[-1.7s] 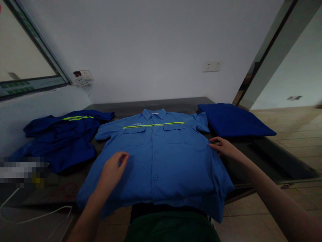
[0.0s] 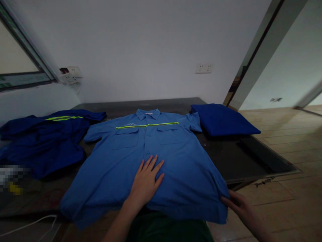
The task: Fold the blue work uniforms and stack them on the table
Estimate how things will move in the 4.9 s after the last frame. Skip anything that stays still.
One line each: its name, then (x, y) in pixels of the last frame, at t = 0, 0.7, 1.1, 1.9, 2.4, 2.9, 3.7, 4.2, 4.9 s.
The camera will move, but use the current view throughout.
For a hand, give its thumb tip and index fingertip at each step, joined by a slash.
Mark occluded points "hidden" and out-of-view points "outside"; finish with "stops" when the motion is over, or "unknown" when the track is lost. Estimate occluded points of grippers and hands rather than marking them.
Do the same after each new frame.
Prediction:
left hand: (162, 174)/(164, 161) (145, 209)/(148, 209) (148, 207)/(144, 221) (148, 143)/(152, 145) (154, 130)/(154, 125) (153, 130)/(154, 125) (153, 130)/(153, 125) (152, 130)/(151, 125) (115, 124)/(116, 120)
right hand: (219, 196)/(215, 194) (218, 201)/(211, 193) (212, 197)/(209, 197) (205, 125)/(205, 126) (192, 125)/(192, 122) (196, 118)/(194, 111) (186, 124)/(187, 120) (188, 125)/(190, 121) (190, 124)/(190, 124)

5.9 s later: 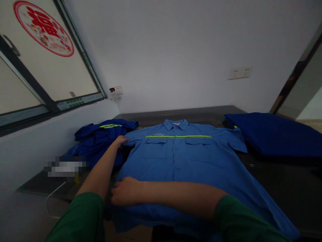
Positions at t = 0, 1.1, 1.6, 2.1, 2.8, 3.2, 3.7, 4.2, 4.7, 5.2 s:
light blue work shirt with neon stripes: (178, 169) (196, 171) (196, 174) (193, 172) (195, 168) (196, 168) (194, 173) (195, 171) (195, 172) (197, 174)
right hand: (115, 203)/(117, 205) (174, 185)/(169, 183) (182, 171)/(180, 171) unknown

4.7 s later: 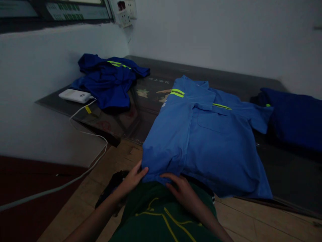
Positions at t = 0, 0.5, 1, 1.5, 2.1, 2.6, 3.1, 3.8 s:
light blue work shirt with neon stripes: (202, 133) (202, 135) (201, 137) (204, 133) (195, 136) (195, 129) (196, 131) (193, 132)
left hand: (149, 169)/(151, 158) (154, 166)/(148, 155) (156, 168)/(148, 155) (141, 147)/(139, 145) (178, 87)/(177, 82) (179, 79)/(180, 81) (179, 79)/(177, 80) (186, 96)/(186, 91)
right hand: (167, 184)/(159, 177) (178, 179)/(178, 173) (168, 172)/(165, 173) (216, 168)/(209, 175) (214, 96)/(219, 94) (204, 97)/(204, 95) (207, 105)/(207, 98) (190, 97)/(192, 92)

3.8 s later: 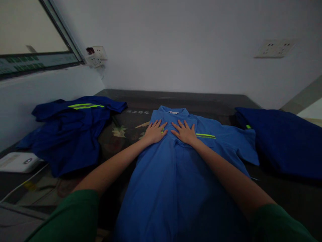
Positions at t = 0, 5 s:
left hand: (167, 130)/(167, 122) (203, 101)/(205, 93)

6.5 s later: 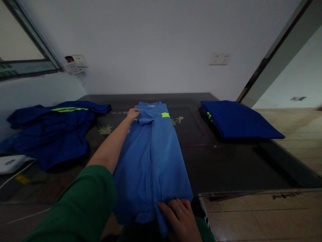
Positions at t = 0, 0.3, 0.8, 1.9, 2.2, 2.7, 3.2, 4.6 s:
light blue work shirt with neon stripes: (152, 153) (151, 154) (150, 154) (155, 147) (153, 147) (151, 148) (152, 148) (150, 155)
left hand: (139, 113)/(140, 111) (143, 117)/(141, 110) (141, 114)/(141, 111) (143, 117)/(145, 112) (139, 114)/(140, 111) (138, 116)/(139, 113) (136, 115)/(139, 111) (153, 176)/(147, 156)
right hand: (166, 218)/(159, 202) (163, 220)/(155, 204) (160, 211)/(155, 206) (167, 108)/(168, 110) (165, 107)/(166, 109) (158, 109)/(160, 108) (160, 110)/(161, 107) (153, 134)/(150, 136)

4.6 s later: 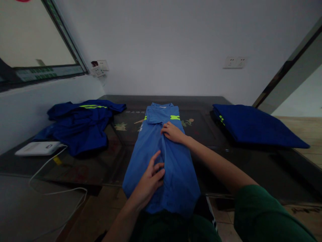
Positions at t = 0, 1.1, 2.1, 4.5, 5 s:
light blue work shirt with neon stripes: (162, 152) (161, 153) (161, 154) (187, 169) (168, 149)
left hand: (166, 169)/(159, 153) (163, 204)/(165, 199) (154, 218)/(164, 201) (147, 136)/(152, 134) (151, 118)/(149, 118)
right hand: (165, 134)/(161, 135) (158, 138)/(159, 129) (172, 129)/(171, 122) (227, 130)/(212, 119) (178, 119)/(177, 117)

